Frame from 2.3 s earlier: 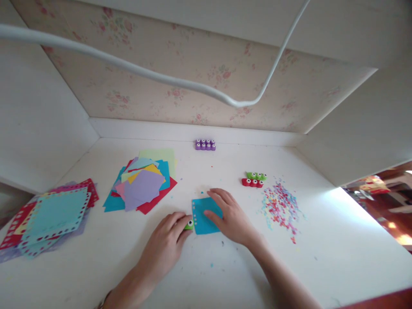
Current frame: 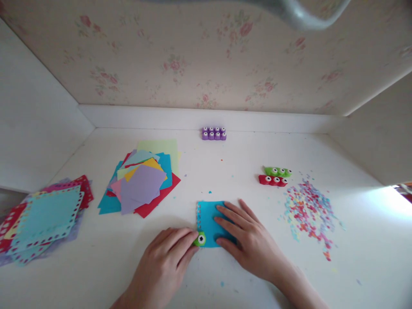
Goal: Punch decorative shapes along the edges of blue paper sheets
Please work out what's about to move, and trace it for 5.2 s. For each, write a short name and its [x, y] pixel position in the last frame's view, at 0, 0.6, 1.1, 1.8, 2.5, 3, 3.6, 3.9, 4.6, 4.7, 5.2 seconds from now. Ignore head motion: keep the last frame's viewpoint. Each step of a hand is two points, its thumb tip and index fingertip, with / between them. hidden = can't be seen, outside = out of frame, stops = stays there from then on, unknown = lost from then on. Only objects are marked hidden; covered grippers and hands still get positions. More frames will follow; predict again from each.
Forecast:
green craft punch: [200, 239] [200, 237] [199, 236] [200, 241] [177, 249] [203, 265] [268, 173] [265, 173] stops
purple craft punch: [223, 136] [223, 136] [223, 136] [223, 136] [223, 136] [223, 136] [223, 136] [223, 136] [223, 136] [222, 135] [223, 153]
left hand: [195, 246]/[200, 235] [194, 244]/[199, 233] [196, 246]/[198, 229] [199, 233]/[198, 244] [174, 248]/[180, 237] [202, 255]/[203, 232] [196, 258]/[203, 243] [194, 258]/[203, 255] [209, 268]/[216, 252] [206, 262]/[213, 249] [198, 250]/[207, 238]
right hand: [220, 240]/[212, 220] [221, 239]/[212, 220] [220, 240]/[213, 221] [220, 240]/[213, 221] [218, 243]/[213, 221] [207, 268]/[196, 262] [267, 167]/[264, 170] [265, 168]/[263, 172] [218, 143]/[221, 135] [216, 140]/[219, 133] [224, 153]/[226, 144]

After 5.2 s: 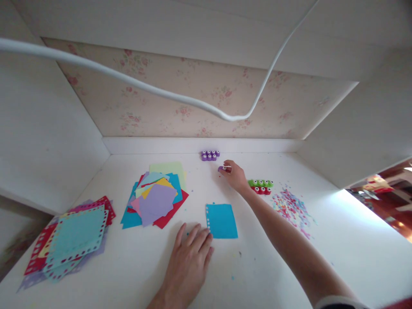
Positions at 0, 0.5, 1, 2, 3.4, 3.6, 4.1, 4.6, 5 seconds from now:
blue paper square: [221, 221] [221, 221] [223, 223] [226, 229] [224, 229] [223, 230] [218, 228] stops
purple craft punch: [221, 170] [210, 239] [206, 235] [203, 235] [207, 239] stops
left hand: [211, 247]/[217, 237] [208, 250]/[212, 230] [202, 239]/[209, 227] [199, 239]/[204, 229] [204, 242]/[210, 233] [205, 244]/[208, 231] [203, 244]/[208, 235] stops
right hand: [222, 170]/[223, 163] [213, 248]/[209, 226] [228, 215]/[232, 200] [232, 215]/[231, 216] [230, 216]/[225, 212] [226, 230]/[222, 212] [224, 237]/[216, 220] stops

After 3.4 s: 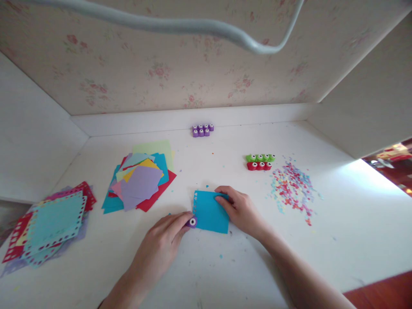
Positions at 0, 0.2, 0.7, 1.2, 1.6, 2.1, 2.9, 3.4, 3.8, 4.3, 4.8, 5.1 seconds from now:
purple craft punch: [191, 222] [192, 222] [192, 221] [192, 219] [193, 220] [192, 221] [193, 224] [166, 226] [194, 241] [272, 153] [268, 151] [267, 152]
left hand: [188, 226]/[195, 216] [189, 227]/[193, 214] [188, 227]/[194, 217] [187, 224]/[194, 216] [187, 225]/[193, 217] [187, 229]/[190, 212] [194, 219]/[195, 226] [165, 228]/[166, 217] [191, 238]/[193, 216] [190, 228]/[194, 216] [189, 226]/[195, 219] [191, 228]/[198, 224]
right hand: [219, 197]/[214, 192] [214, 212]/[210, 193] [212, 218]/[204, 201] [213, 218]/[205, 201] [213, 218]/[205, 202] [213, 218]/[205, 202] [212, 220]/[205, 205] [212, 221]/[205, 206] [203, 252]/[190, 234] [272, 151]/[271, 151] [269, 146]/[272, 145] [248, 139]/[250, 137]

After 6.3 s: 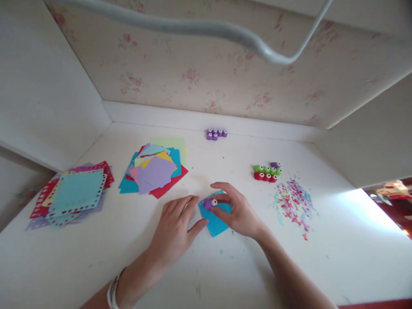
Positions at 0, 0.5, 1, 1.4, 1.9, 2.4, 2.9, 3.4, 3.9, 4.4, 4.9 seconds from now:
blue paper square: [215, 216] [217, 213] [222, 210] [221, 208] [219, 210] [218, 211] [214, 217] stops
purple craft punch: [210, 203] [195, 209] [194, 207] [194, 204] [194, 205] stops
left hand: [206, 221]/[201, 199] [199, 213]/[199, 202] [195, 209]/[196, 202] [195, 209]/[194, 200] [195, 209]/[195, 202] [197, 209]/[196, 204] [199, 215]/[199, 205] [195, 212]/[196, 205] [196, 209]/[197, 204] stops
right hand: [214, 209]/[212, 188] [218, 207]/[222, 188] [228, 193]/[229, 194] [226, 191]/[229, 190] [224, 193]/[226, 192] [224, 195]/[226, 193] [218, 204]/[221, 190] [214, 221]/[210, 204] stops

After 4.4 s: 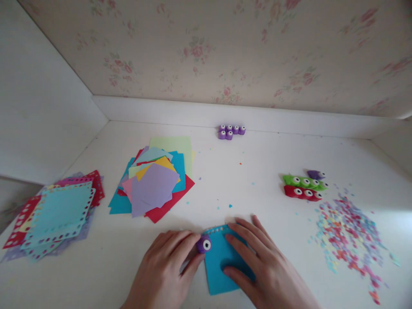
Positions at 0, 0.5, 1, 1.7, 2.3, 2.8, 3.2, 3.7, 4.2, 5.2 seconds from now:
purple craft punch: [204, 245] [204, 245] [204, 244] [205, 242] [190, 249] [218, 275] [274, 229] [316, 173] [304, 167] [307, 174]
purple craft punch: [229, 136] [229, 136] [229, 136] [229, 136] [229, 136] [229, 136] [229, 136] [229, 136] [229, 136] [224, 153]
left hand: [202, 250]/[203, 237] [203, 249]/[203, 240] [206, 253]/[202, 229] [204, 236]/[204, 246] [192, 259]/[194, 241] [211, 274]/[218, 261] [217, 284]/[223, 272] [213, 284]/[219, 293] [214, 286]/[225, 289] [218, 282]/[230, 262]
right hand: [231, 267]/[224, 239] [230, 268]/[225, 238] [231, 268]/[224, 239] [231, 270]/[224, 242] [230, 275]/[223, 244] [233, 303]/[219, 274] [286, 235]/[277, 224] [319, 171]/[315, 172] [303, 164]/[298, 165] [224, 155]/[227, 143]

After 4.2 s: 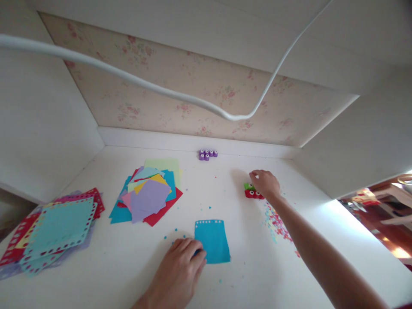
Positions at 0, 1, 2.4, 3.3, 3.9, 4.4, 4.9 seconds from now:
blue paper square: [212, 241] [212, 241] [212, 225] [211, 229] [210, 230] [206, 236] [205, 237]
purple craft punch: [207, 157] [204, 169] [189, 226] stops
left hand: [201, 260]/[208, 260] [204, 254]/[211, 240] [187, 231]/[189, 222] stops
right hand: [252, 174]/[251, 176] [204, 170]/[205, 162] [216, 218]/[217, 211] [214, 218]/[217, 206] [213, 221]/[216, 208] [209, 240]/[207, 218] [209, 246]/[203, 229]

